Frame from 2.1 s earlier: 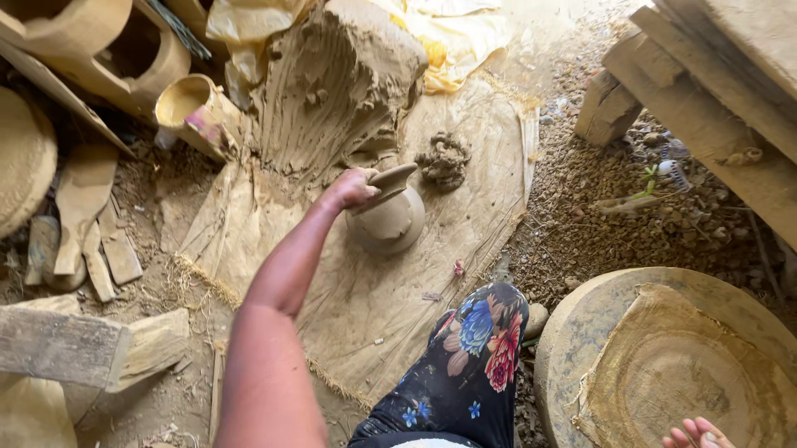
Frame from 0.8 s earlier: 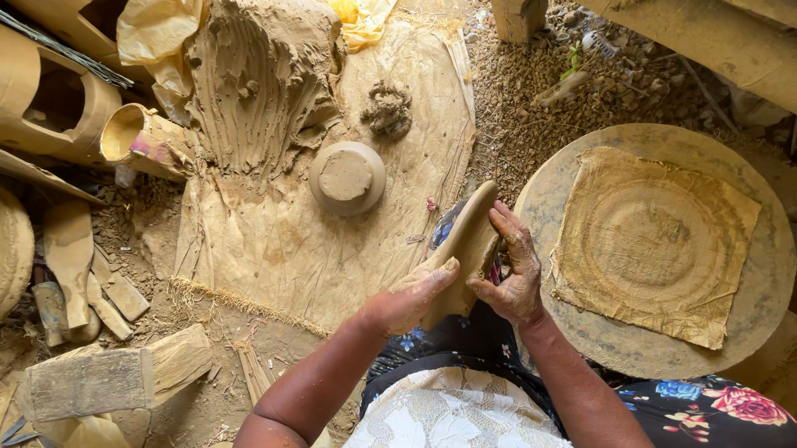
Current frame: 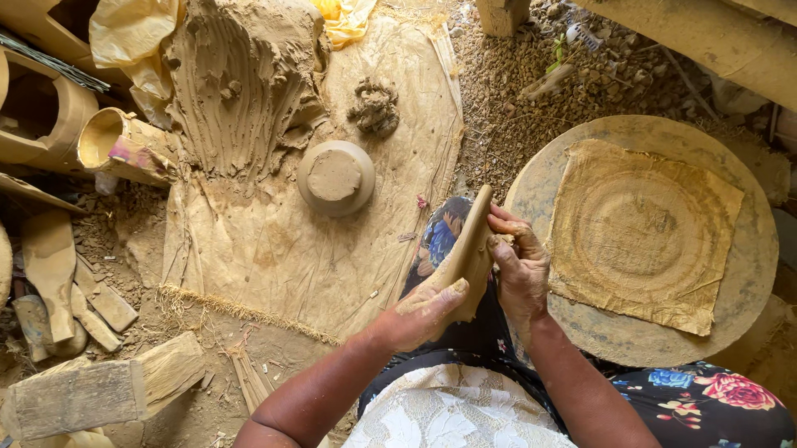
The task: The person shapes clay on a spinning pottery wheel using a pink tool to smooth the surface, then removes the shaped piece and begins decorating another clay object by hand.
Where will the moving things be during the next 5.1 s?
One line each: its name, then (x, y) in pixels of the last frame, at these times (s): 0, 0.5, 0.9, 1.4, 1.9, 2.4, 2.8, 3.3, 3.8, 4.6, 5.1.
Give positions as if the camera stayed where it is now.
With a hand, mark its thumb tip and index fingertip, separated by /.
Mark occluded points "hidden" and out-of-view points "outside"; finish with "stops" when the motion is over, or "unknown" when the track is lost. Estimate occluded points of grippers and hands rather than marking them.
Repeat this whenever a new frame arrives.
strip of excess clay: hidden hidden hidden hidden hidden hidden (520, 243) (529, 250) (514, 281) (538, 258) (533, 234)
left hand: (459, 285)/(473, 284) (465, 301)/(477, 291) (454, 274)/(477, 250) (459, 288)/(476, 257) (467, 296)/(473, 250) (457, 272)/(481, 259) (462, 279)/(479, 268) (469, 291)/(479, 252) (468, 285)/(488, 259) (469, 301)/(478, 259) (468, 279)/(480, 256)
right hand: (488, 243)/(490, 218) (489, 251)/(500, 218) (459, 293)/(502, 209) (494, 248)/(495, 225) (499, 256)/(502, 214) (471, 269)/(500, 212) (475, 281)/(500, 217) (501, 251)/(511, 210) (482, 271)/(504, 214) (511, 257)/(508, 231) (511, 264)/(592, 190)

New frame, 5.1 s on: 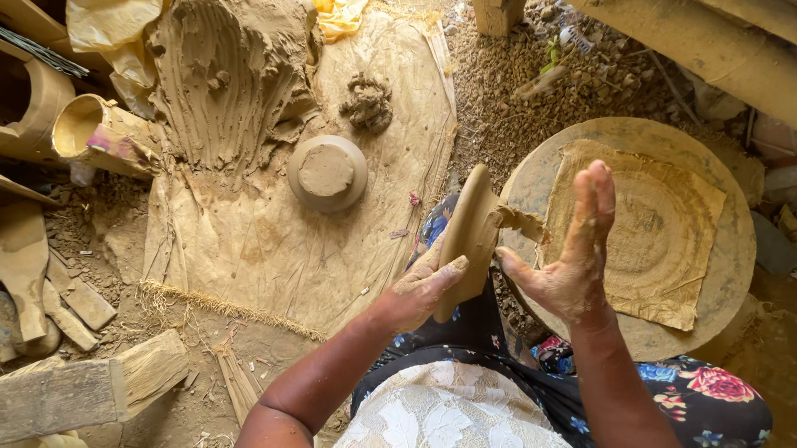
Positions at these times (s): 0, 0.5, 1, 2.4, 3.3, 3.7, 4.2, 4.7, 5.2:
strip of excess clay: (523, 224) (517, 224) (529, 226) (518, 217) (519, 220) (520, 217) (506, 215) (504, 212) (524, 221)
left hand: (461, 267)/(471, 246) (482, 268)/(487, 233) (475, 262)/(479, 230) (466, 261)/(470, 221) (462, 257)/(466, 221) (463, 255)/(464, 213) (468, 258)/(476, 231) (461, 255)/(469, 226) (462, 254)/(471, 228)
right hand: (504, 252)/(584, 178) (499, 256)/(521, 179) (526, 235)/(557, 199) (506, 253)/(498, 227) (549, 236)/(549, 222) (561, 236)/(556, 222) (493, 243)/(493, 238) (504, 256)/(484, 233) (505, 281)/(536, 222)

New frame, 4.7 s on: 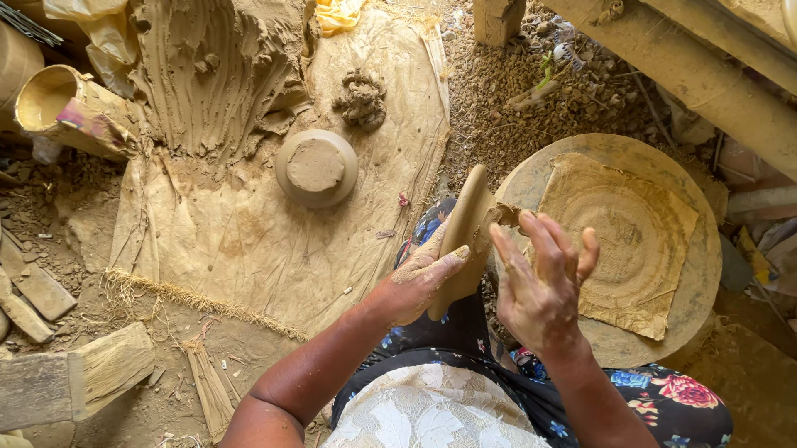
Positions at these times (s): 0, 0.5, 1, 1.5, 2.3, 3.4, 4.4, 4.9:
shallow wet clay bowl: (463, 239) (468, 242) (479, 245) (485, 240) (464, 248) (469, 248) (462, 244) (462, 256)
strip of excess clay: (506, 215) (524, 225) (534, 243) (534, 245) (523, 257) (528, 272) (498, 296) (527, 267)
left hand: (461, 257)/(469, 228) (463, 256)/(471, 230) (472, 279)/(476, 237) (480, 288)/(480, 226) (459, 274)/(465, 242) (466, 282)/(472, 233) (457, 266)/(471, 244) (461, 294)/(468, 267)
right hand: (504, 259)/(486, 236) (505, 285)/(536, 227) (498, 236)/(506, 206) (506, 250)/(500, 210) (490, 241)/(490, 214) (491, 251)/(496, 216) (455, 300)/(495, 214) (482, 246)/(487, 222)

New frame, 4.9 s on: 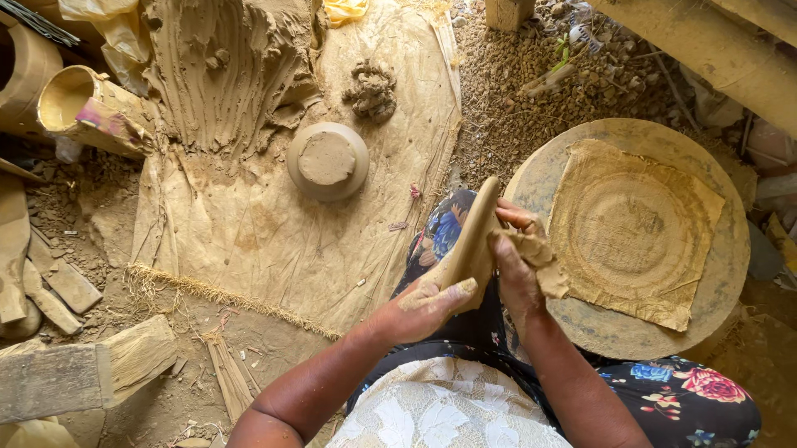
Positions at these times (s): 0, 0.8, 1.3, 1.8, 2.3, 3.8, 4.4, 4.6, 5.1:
shallow wet clay bowl: (472, 246) (452, 263) (426, 260) (445, 249) (477, 224) (537, 227) (538, 226) (539, 218) (540, 218)
strip of excess clay: (539, 259) (512, 88) hidden hidden hidden hidden hidden hidden hidden
left hand: (471, 285)/(478, 258) (431, 300)/(447, 269) (348, 254)/(422, 241) (386, 242)/(437, 231) (432, 258)/(478, 240) (455, 221)/(513, 205) (471, 229)/(530, 212) (479, 243)/(539, 223) (491, 262)/(546, 235)
right hand: (493, 236)/(499, 212) (480, 106)/(507, 63) (490, 146)/(476, 120) (480, 292)/(479, 246) (519, 244)/(525, 224) (571, 269)/(589, 230) (562, 284)/(600, 225) (578, 250)/(607, 210) (582, 255)/(613, 214)

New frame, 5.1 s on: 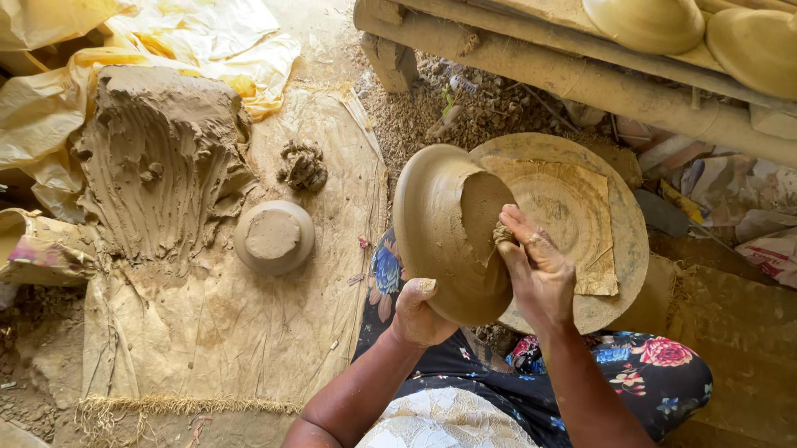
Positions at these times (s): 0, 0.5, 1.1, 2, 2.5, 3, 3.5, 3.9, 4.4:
shallow wet clay bowl: (456, 235) (477, 235) (477, 260) (451, 251) (408, 254) (392, 262) (445, 255) (456, 256) (455, 246)
left hand: (431, 284)/(469, 247) (373, 265)/(454, 229) (404, 261)/(452, 235) (394, 267)/(437, 236) (339, 268)/(379, 236) (325, 282)/(362, 243) (375, 266)/(417, 239) (390, 265)/(436, 239) (401, 273)/(445, 245)
right hand: (494, 253)/(508, 213) (546, 262)/(545, 219) (524, 279)/(522, 235) (590, 251)/(593, 215) (523, 321)/(506, 316) (540, 142)/(535, 121) (483, 304)/(475, 233) (487, 306)/(492, 236) (483, 285)/(494, 232)

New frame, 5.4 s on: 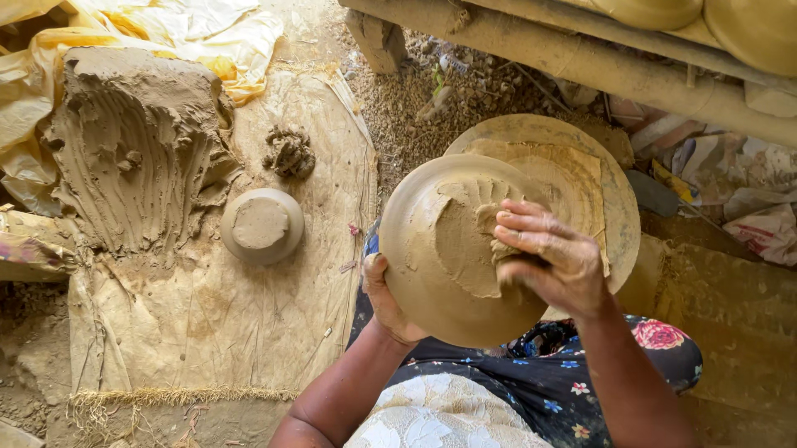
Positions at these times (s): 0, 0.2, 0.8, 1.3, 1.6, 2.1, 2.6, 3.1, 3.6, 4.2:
shallow wet clay bowl: (466, 250) (460, 245) (456, 234) (455, 230) (463, 233) (466, 251) (460, 239) (456, 235) (456, 235) (470, 256)
left hand: (380, 254)/(433, 226) (378, 249)/(430, 221) (390, 261)/(444, 222) (404, 274)/(455, 235) (452, 263)/(498, 253) (384, 260)/(444, 231) (386, 266)/(445, 224) (392, 271)/(449, 228) (403, 279)/(459, 237) (383, 261)/(448, 231)
right hand: (500, 293)/(498, 232) (502, 290)/(494, 227) (494, 262)/(503, 209) (500, 243)/(509, 204) (519, 244)/(528, 203) (505, 310)/(504, 237) (500, 271)/(508, 221) (497, 258)/(509, 209) (500, 281)/(508, 219) (518, 308)/(511, 238)

